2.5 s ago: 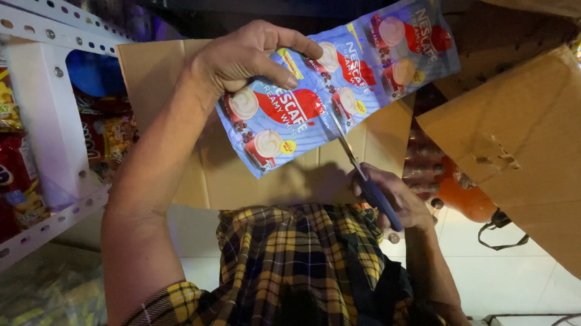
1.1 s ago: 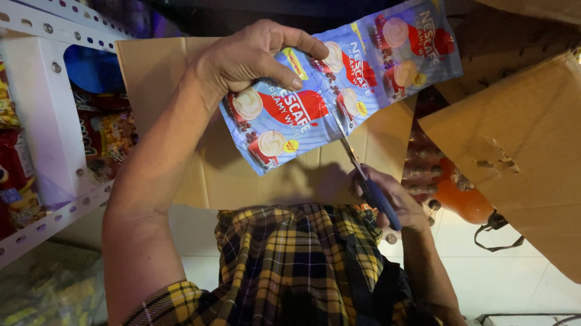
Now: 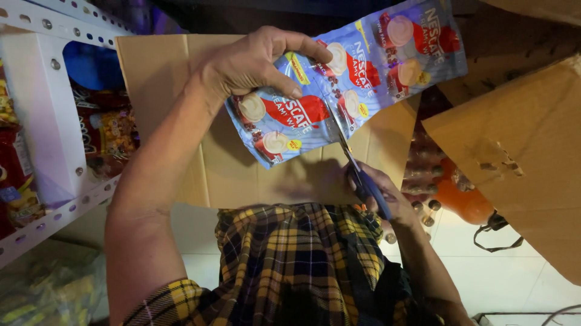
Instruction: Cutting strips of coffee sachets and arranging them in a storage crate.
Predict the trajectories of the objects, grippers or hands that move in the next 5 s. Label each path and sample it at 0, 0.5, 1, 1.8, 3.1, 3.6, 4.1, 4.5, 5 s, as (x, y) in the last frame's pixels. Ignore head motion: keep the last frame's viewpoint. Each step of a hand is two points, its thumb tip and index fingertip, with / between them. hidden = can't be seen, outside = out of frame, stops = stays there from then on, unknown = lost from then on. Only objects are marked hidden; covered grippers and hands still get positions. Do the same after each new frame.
blue-handled scissors: (350, 159) (346, 155) (345, 153) (344, 152) (340, 148) stops
left hand: (298, 98)/(327, 58) (295, 99)/(325, 60) (298, 103)/(326, 64) (296, 101)/(325, 64) (299, 94)/(326, 70) (299, 102)/(325, 71) (299, 104)/(325, 73) (301, 108)/(327, 76) (300, 111)/(326, 77)
right hand: (372, 209)/(353, 189) (358, 197)/(346, 184) (361, 196)/(347, 184) (363, 196)/(348, 183) (352, 185)/(339, 176) (352, 186)/(342, 178) (345, 180)/(340, 177) stops

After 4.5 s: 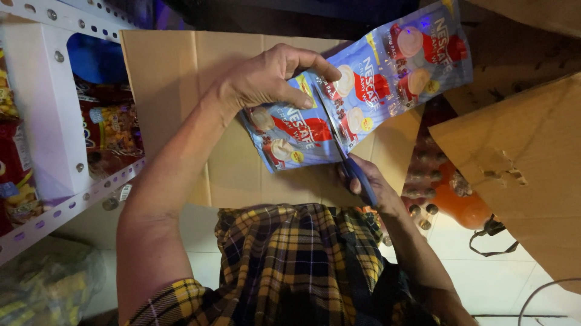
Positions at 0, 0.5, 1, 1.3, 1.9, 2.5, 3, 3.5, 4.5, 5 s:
blue-handled scissors: (342, 152) (343, 152) (343, 150) (343, 149) (341, 147) (340, 148) (339, 149) (339, 153) outside outside
blue Nescafe coffee sachet: (291, 126) (292, 129) (290, 127) (292, 129) (292, 134) (291, 136) (289, 138) (284, 142) (333, 18) outside
blue Nescafe coffee sachet: (359, 88) (358, 90) (357, 89) (358, 89) (360, 94) (360, 94) (359, 95) (357, 94) (341, 96) (341, 96)
left hand: (310, 110)/(337, 79) (308, 113)/(336, 79) (308, 110)/(334, 78) (307, 113)/(336, 80) (308, 117)/(337, 84) (306, 119)/(336, 84) (306, 121)/(336, 85) (302, 123)/(335, 83) (314, 25)/outside outside
right hand: (351, 184)/(341, 177) (352, 181)/(345, 178) (352, 185)/(347, 178) (351, 183)/(347, 178) (351, 181)/(347, 177) (346, 177)/(340, 172) (347, 179)/(335, 167) (350, 187)/(351, 186) (367, 40)/(383, 26) outside

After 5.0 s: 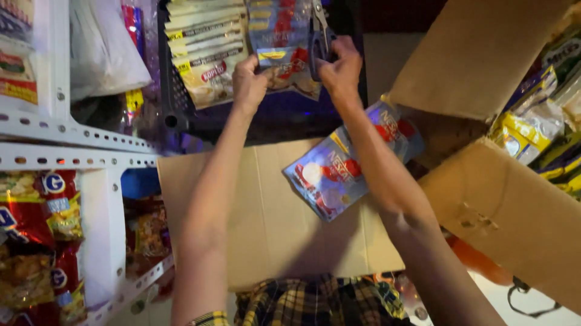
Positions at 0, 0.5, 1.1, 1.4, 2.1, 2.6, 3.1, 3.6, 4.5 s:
blue-handled scissors: (320, 32) (332, 23) (343, 23) (349, 26) (376, 87) (405, 157) (386, 225) (392, 247) (383, 261)
blue Nescafe coffee sachet: (289, 70) (286, 60) (289, 68) (296, 85) stops
blue Nescafe coffee sachet: (327, 177) (327, 177) (327, 177) (327, 177) (338, 182) (336, 201) (288, 218) (275, 220) (277, 230)
blue Nescafe coffee sachet: (389, 132) (389, 132) (389, 132) (389, 132) (389, 132) (373, 145) (325, 164) (303, 170) (307, 180)
left hand: (278, 69)/(275, 59) (272, 57)/(263, 51) (269, 64)/(259, 55) (267, 61)/(257, 43) (346, 179)/(333, 140) (340, 187)/(353, 165) (297, 201)/(307, 185) (278, 220)/(292, 182) (279, 235)/(291, 193)
right hand: (316, 58)/(323, 44) (322, 52)/(324, 45) (324, 54)/(329, 49) (329, 54)/(335, 55) (349, 117)/(365, 102) (385, 194)/(397, 183) (391, 271)/(389, 245) (410, 287)/(393, 257) (415, 306)/(388, 280)

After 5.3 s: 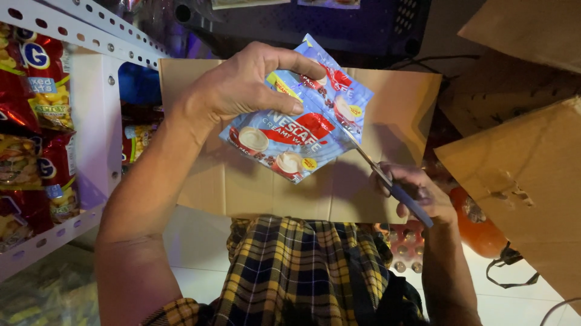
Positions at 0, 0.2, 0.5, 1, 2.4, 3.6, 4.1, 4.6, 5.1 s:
blue-handled scissors: (380, 174) (379, 174) (377, 176) (378, 171) (374, 173) (368, 169) stops
blue Nescafe coffee sachet: (284, 134) (282, 132) (284, 131) (293, 131) (299, 136) (304, 142) (307, 145) stops
blue Nescafe coffee sachet: (330, 86) (330, 84) (333, 82) (342, 87) (350, 94) (360, 96) (362, 101) (357, 111) (355, 105)
left hand: (299, 113)/(321, 77) (298, 113)/(318, 77) (298, 115)/(320, 80) (306, 118)/(331, 86) (315, 131)/(343, 96) (318, 133)/(351, 102) (321, 137)/(353, 106) (326, 141)/(355, 111) (325, 136)/(347, 104)
right hand: (402, 217)/(386, 201) (398, 212)/(388, 205) (400, 214)/(388, 206) (400, 212)/(380, 196) (392, 208)/(374, 194) (384, 201)/(368, 192) (380, 198)/(365, 191) (377, 195)/(366, 193) (383, 199)/(368, 192)

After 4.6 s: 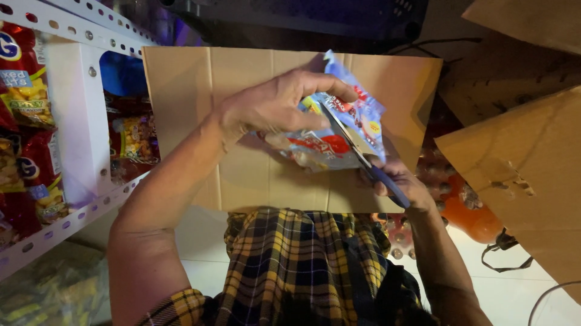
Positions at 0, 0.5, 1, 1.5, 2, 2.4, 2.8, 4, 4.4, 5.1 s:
blue-handled scissors: (364, 161) (364, 161) (362, 161) (360, 160) (359, 161) (395, 164) (406, 122) (413, 71) (402, 76) (394, 89)
blue Nescafe coffee sachet: (309, 142) (305, 143) (300, 146) (300, 146) (300, 153) (284, 157) (282, 150) (300, 146) stops
blue Nescafe coffee sachet: (354, 101) (352, 95) (351, 99) (351, 97) (359, 100) (332, 97) (335, 93) outside outside outside
left hand: (322, 134)/(352, 102) (322, 129)/(343, 95) (320, 135)/(353, 93) (321, 132)/(356, 85) (318, 139)/(360, 91) (292, 133)/(306, 98) (276, 141)/(283, 88) outside outside outside
right hand: (376, 187)/(365, 184) (383, 191)/(367, 183) (381, 192)/(365, 184) (379, 191)/(359, 179) (377, 194)/(372, 187) (393, 196)/(388, 176) (382, 153)/(392, 144) (381, 98)/(390, 88) (370, 105)/(382, 96) (369, 111)/(383, 102)

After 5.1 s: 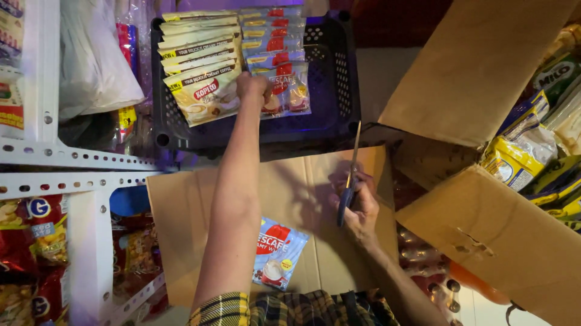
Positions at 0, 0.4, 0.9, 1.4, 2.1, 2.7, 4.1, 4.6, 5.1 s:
blue-handled scissors: (350, 179) (349, 181) (347, 173) (323, 197) (358, 173) (351, 184) (355, 171) (349, 159) (331, 138)
blue Nescafe coffee sachet: (274, 253) (274, 253) (274, 253) (263, 249) (257, 179) (284, 103) (286, 103) (288, 104) (283, 93)
left hand: (264, 82)/(261, 76) (275, 65)/(259, 73) (250, 95)/(240, 90) (258, 247)/(222, 212) (243, 185)/(236, 171) (271, 100)/(271, 87) (270, 95)/(247, 84) (273, 96)/(261, 87) (263, 88)/(255, 82)
right hand: (333, 200)/(343, 191) (333, 201)/(345, 195) (335, 198)/(345, 186) (312, 228)/(314, 218) (336, 201)/(342, 191) (331, 206)/(341, 195) (334, 200)/(344, 193) (336, 186)/(340, 181) (317, 165)/(325, 154)

